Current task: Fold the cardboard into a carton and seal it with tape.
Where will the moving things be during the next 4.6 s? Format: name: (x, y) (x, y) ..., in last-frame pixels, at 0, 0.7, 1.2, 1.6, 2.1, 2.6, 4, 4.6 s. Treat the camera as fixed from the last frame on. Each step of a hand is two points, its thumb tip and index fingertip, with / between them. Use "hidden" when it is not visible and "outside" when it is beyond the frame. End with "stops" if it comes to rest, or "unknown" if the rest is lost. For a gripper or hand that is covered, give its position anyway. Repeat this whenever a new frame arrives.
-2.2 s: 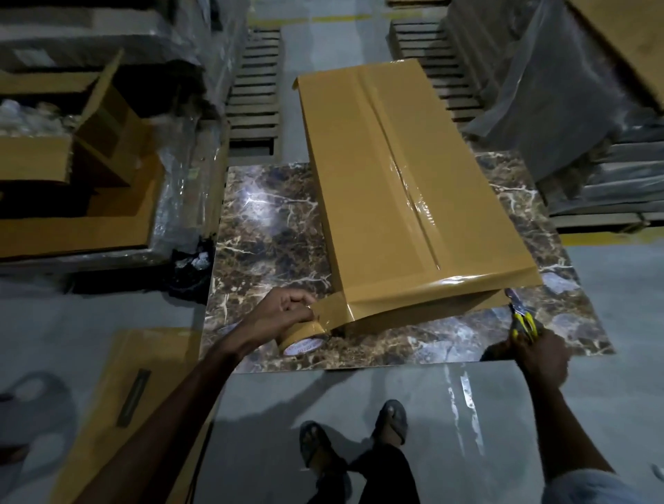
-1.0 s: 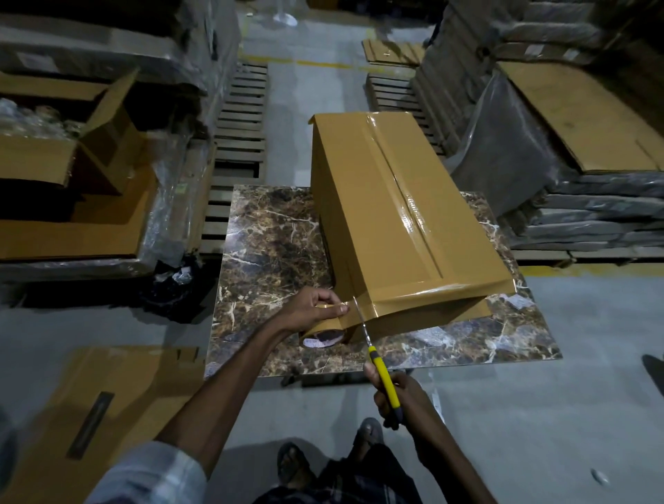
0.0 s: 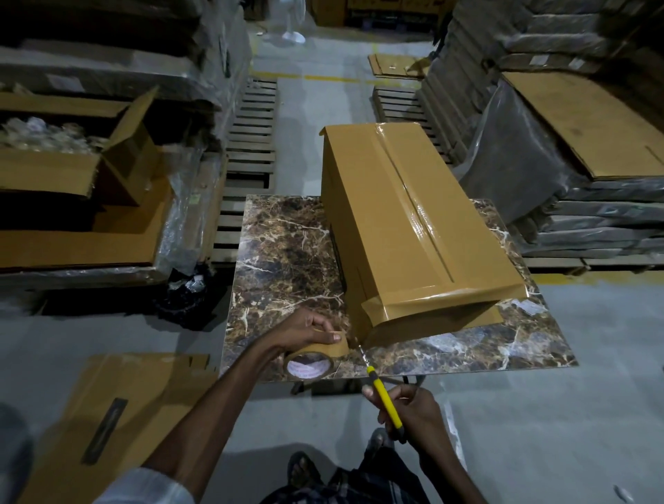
brown packing tape roll: (312, 360) (311, 366) (326, 384) (426, 404) (538, 328) (521, 311) (535, 304) (535, 304)
yellow-handled scissors: (378, 387) (360, 399) (399, 408) (541, 406) (606, 356) (570, 331) (581, 343) (581, 343)
left hand: (339, 341)/(334, 342) (339, 344)/(325, 347) (362, 351)/(314, 336) (469, 348)/(447, 375) (577, 321)/(557, 313) (549, 292)/(534, 296) (424, 297)/(419, 288) (421, 300)/(384, 280)
right hand: (364, 393)/(387, 419) (354, 403)/(370, 381) (390, 424)/(402, 397) (530, 420)/(523, 389) (588, 370)/(609, 371) (559, 344)/(569, 344) (442, 294)/(427, 290) (528, 285)/(518, 269)

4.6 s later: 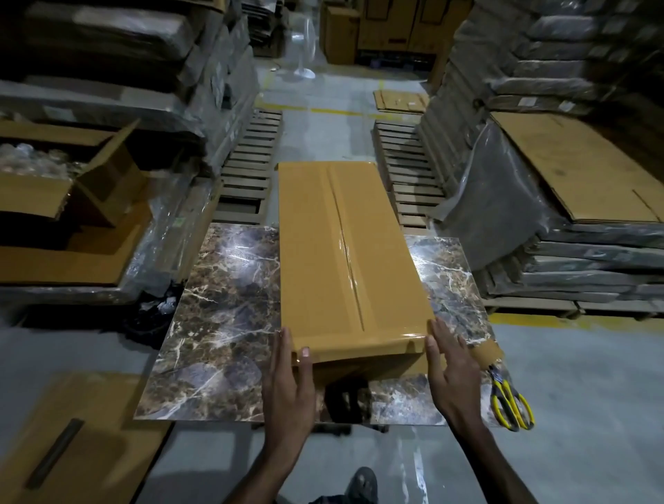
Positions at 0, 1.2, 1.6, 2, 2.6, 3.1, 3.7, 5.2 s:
taped brown cardboard carton: (348, 268) (349, 265) (348, 263) (348, 263) (347, 262) (347, 261) (341, 262) (332, 217)
left hand: (305, 350)/(284, 324) (285, 351)/(287, 342) (285, 350)/(286, 343) (318, 341)/(301, 337) (339, 342)/(337, 333) (305, 344)/(303, 331) (323, 288)/(290, 273) (306, 236)/(279, 209)
right hand: (432, 339)/(433, 319) (437, 329)/(434, 325) (446, 328)/(433, 328) (422, 334)/(435, 327) (405, 334)/(412, 327) (426, 332)/(427, 326) (407, 280)/(410, 268) (374, 242)/(386, 222)

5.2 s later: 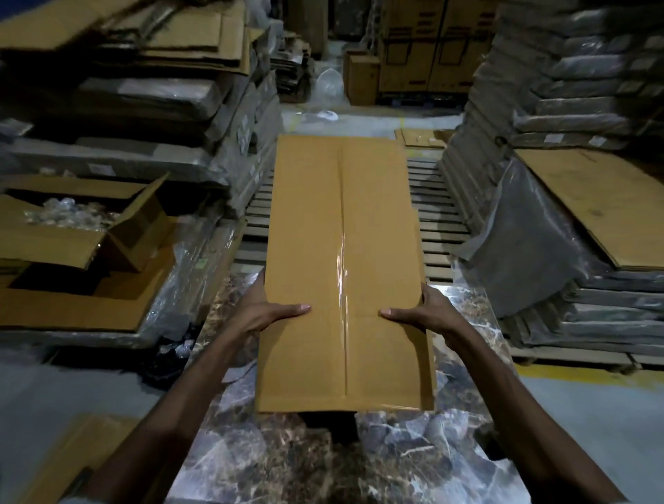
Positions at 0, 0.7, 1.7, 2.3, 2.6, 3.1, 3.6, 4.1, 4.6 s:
taped brown cardboard carton: (343, 275) (344, 270) (347, 293) (358, 228) (356, 322) (366, 345) (365, 354) (342, 359) (331, 346)
left hand: (310, 309)/(286, 274) (288, 371)/(274, 332) (295, 199)/(293, 207) (306, 271)/(264, 208) (308, 403)/(263, 350) (163, 457)/(161, 412) (352, 354)/(362, 337) (215, 359)/(225, 362) (268, 416)/(238, 395)
right hand: (384, 314)/(398, 287) (383, 374)/(414, 323) (395, 199)/(391, 207) (408, 284)/(446, 202) (391, 402)/(428, 338) unknown

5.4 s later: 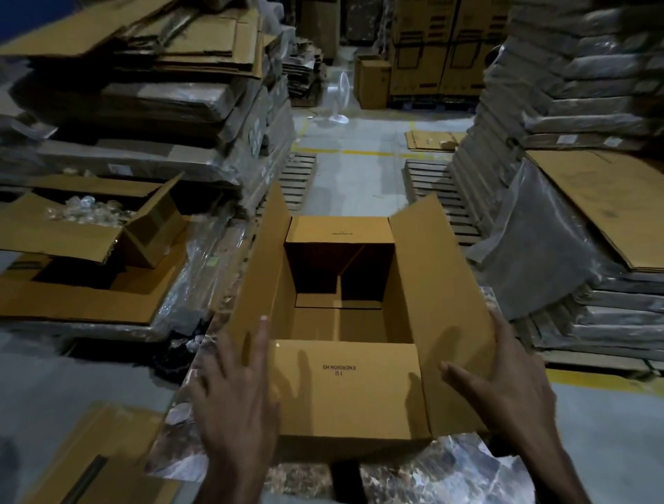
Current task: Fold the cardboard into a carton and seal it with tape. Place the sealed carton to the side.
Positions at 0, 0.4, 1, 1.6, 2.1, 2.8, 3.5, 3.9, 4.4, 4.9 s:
taped brown cardboard carton: (344, 333) (343, 332) (340, 330) (337, 333) (371, 306) outside outside (619, 468) (612, 465) (630, 469)
left hand: (293, 387)/(257, 309) (336, 360)/(320, 330) (340, 374)/(305, 326) (312, 362)/(288, 341) (341, 347)/(306, 307) outside outside/(644, 448) outside/(581, 481) outside/(580, 483) (625, 485)/(597, 454)
right hand: (435, 367)/(492, 309) (362, 356)/(365, 322) (350, 370)/(383, 324) (362, 355)/(388, 337) (410, 349)/(432, 324) outside outside outside outside (658, 495)/outside

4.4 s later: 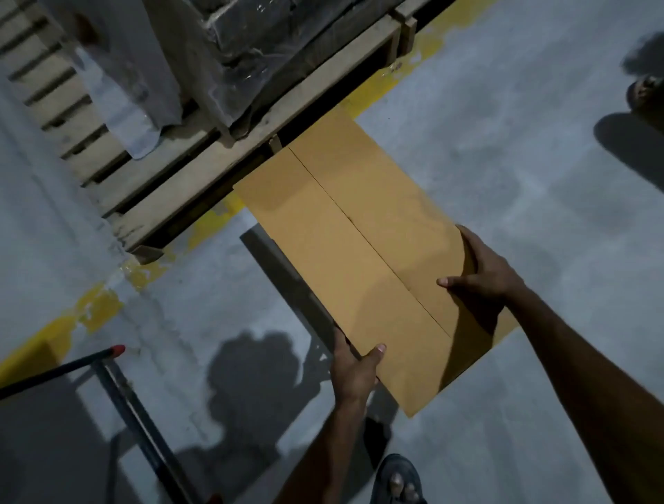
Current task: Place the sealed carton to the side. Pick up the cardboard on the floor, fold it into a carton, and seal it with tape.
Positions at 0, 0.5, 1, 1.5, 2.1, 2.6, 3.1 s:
taped brown cardboard carton: (371, 260) (370, 280) (370, 280) (370, 280) (370, 280) hidden hidden
left hand: (382, 349)/(349, 322) (372, 322)/(323, 288) unknown

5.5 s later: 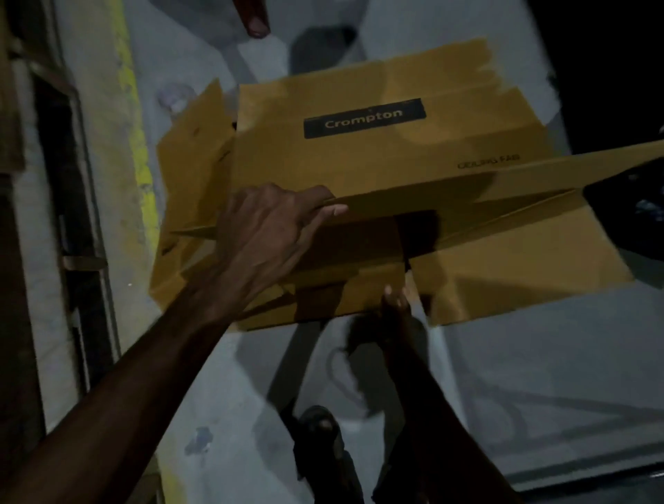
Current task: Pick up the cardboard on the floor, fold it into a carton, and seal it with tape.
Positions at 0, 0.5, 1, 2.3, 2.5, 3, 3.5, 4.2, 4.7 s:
Crompton cardboard carton blank: (373, 192) (294, 8) hidden hidden hidden hidden hidden hidden hidden

